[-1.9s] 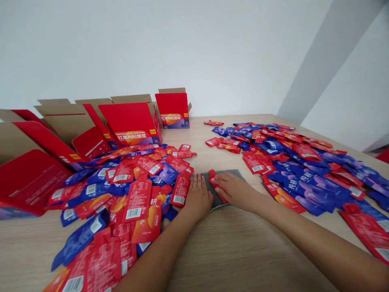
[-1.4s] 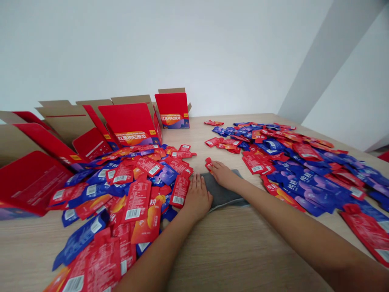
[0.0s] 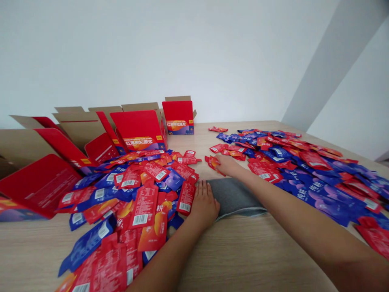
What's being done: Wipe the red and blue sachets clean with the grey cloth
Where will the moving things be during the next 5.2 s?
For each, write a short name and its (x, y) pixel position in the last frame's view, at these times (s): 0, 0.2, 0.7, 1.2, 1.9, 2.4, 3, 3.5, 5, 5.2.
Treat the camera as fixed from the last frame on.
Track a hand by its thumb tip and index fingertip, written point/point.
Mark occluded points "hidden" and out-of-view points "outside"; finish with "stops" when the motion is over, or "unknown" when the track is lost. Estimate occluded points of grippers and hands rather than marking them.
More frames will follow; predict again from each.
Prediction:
red sachet: (215, 164) (165, 195) stops
red sachet: (219, 148) (219, 148) (214, 148) (232, 154) (222, 189) (242, 184) (224, 187) (239, 185) (231, 196) (229, 194)
right hand: (214, 164)/(211, 160) (207, 150)/(203, 147) (211, 151)/(213, 144) (230, 161)/(230, 156) (222, 197)/(218, 185) (244, 190)/(236, 183) (228, 198)/(216, 187) (243, 194)/(234, 186) (239, 192)/(231, 180) (234, 209)/(225, 198)

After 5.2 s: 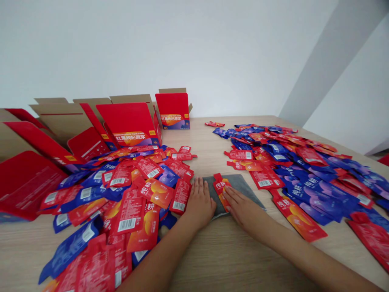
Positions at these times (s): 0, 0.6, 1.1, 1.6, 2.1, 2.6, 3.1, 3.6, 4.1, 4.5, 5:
red sachet: (224, 192) (212, 170) (175, 190) stops
red sachet: (244, 165) (244, 165) (249, 165) (235, 163) (219, 185) (222, 185) (240, 184) (221, 196) (236, 188) (218, 193) (217, 176)
left hand: (210, 199)/(206, 182) (211, 199)/(206, 183) (212, 198)/(206, 182) (210, 199)/(205, 182) (209, 198)/(206, 183) (216, 199)/(215, 183) (212, 202)/(210, 186) (213, 202)/(208, 185) (220, 203)/(208, 184) (228, 215)/(208, 185) (228, 214)/(207, 185)
right hand: (229, 206)/(219, 195) (218, 176)/(213, 171) (223, 165)/(217, 158) (236, 164)/(233, 153) (222, 189)/(214, 179) (223, 193)/(216, 182) (242, 187)/(234, 178) (223, 188)/(217, 179) (236, 183)/(231, 169) (228, 207)/(216, 194) (216, 190)/(212, 177)

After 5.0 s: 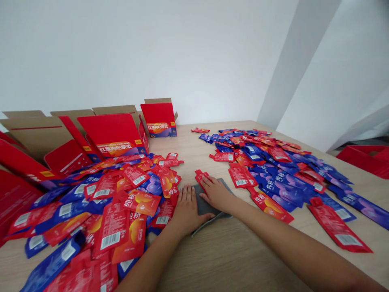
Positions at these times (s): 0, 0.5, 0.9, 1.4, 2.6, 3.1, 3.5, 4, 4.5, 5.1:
red sachet: (204, 179) (208, 199) (201, 184) (118, 181) stops
red sachet: (223, 157) (223, 157) (223, 157) (223, 157) (206, 191) (217, 184) (211, 180) (208, 190) (212, 181) (204, 182)
right hand: (202, 193)/(198, 180) (213, 200)/(208, 187) (205, 190)/(202, 182) (204, 175)/(200, 166) (209, 190)/(202, 183) (218, 192)/(211, 184) (214, 186)/(210, 174) (210, 192)/(204, 181) (216, 185)/(211, 172) (209, 191)/(203, 184)

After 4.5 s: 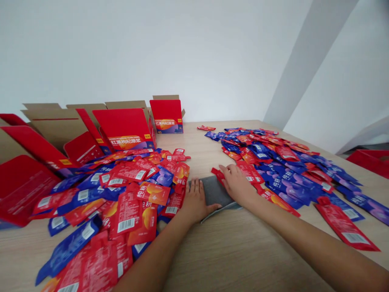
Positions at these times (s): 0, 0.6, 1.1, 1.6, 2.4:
red sachet: (219, 175) (211, 177) (216, 182) (210, 178) hidden
right hand: (223, 180)/(219, 168) (216, 186)/(209, 179) (222, 188)/(213, 176) (216, 187)/(208, 181) unknown

